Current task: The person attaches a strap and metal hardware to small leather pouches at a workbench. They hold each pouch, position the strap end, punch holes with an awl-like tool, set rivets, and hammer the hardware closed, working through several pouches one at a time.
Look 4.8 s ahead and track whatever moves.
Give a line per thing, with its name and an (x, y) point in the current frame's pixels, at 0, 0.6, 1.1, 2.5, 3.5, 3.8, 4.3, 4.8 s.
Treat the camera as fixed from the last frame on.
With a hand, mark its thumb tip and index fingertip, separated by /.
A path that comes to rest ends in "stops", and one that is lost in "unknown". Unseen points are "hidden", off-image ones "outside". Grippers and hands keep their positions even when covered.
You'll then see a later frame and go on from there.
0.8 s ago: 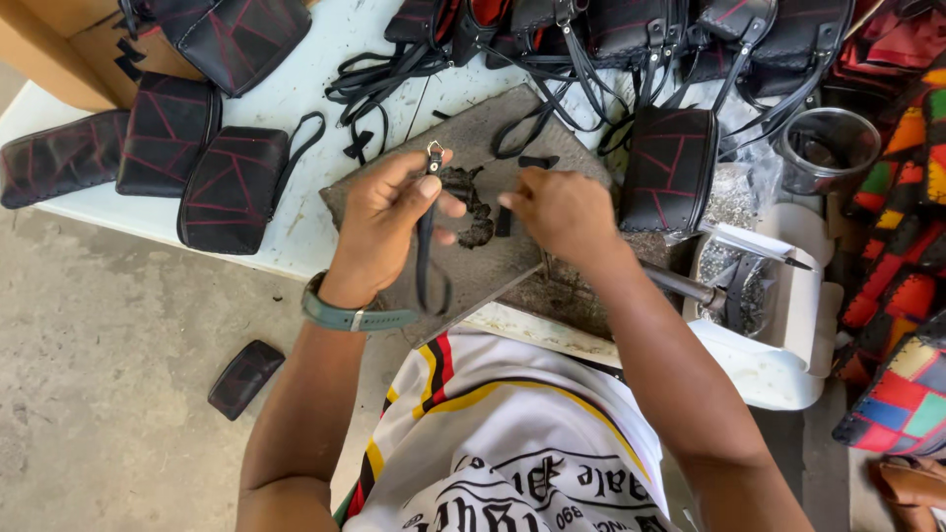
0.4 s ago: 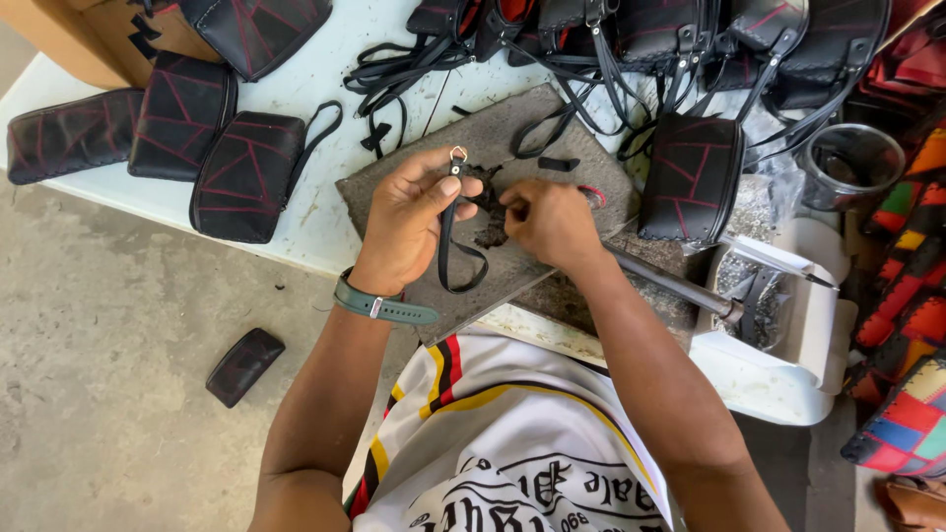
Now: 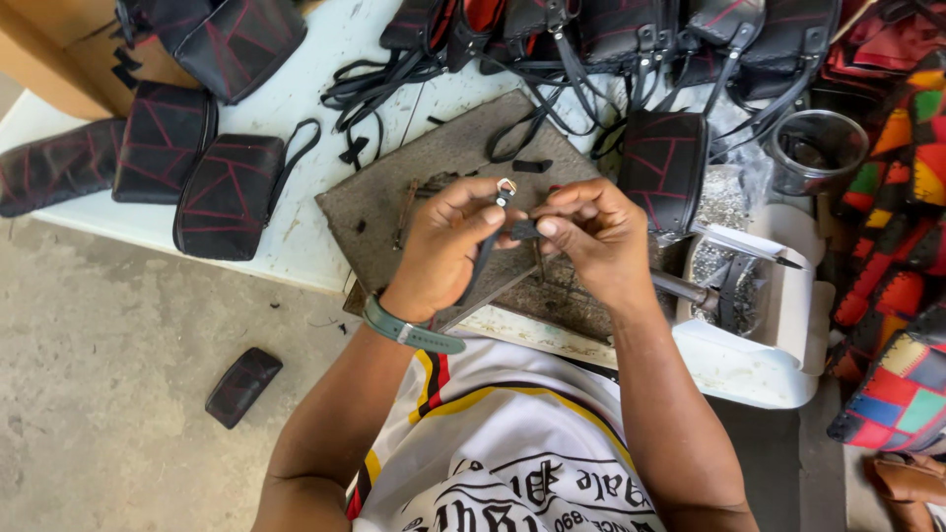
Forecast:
black wrist strap with metal ring: (485, 248) (496, 254) (519, 278) (517, 253) (553, 255) (535, 284) (544, 293) (536, 292)
short black leather strip: (525, 229) (564, 227) (564, 234) (573, 245) (601, 234) (627, 227) (584, 233) (582, 241)
left hand: (492, 213)/(500, 189) (516, 214)/(521, 199) (544, 227)/(548, 220) (540, 245)/(532, 235) (557, 263)/(548, 252) (542, 245)/(537, 229) stops
right hand: (545, 220)/(557, 197) (534, 217)/(527, 207) (569, 216)/(561, 213) (579, 262)/(599, 225) (584, 247)/(609, 215) (600, 233)/(614, 210) (578, 251)/(603, 216) (576, 258)/(586, 244)

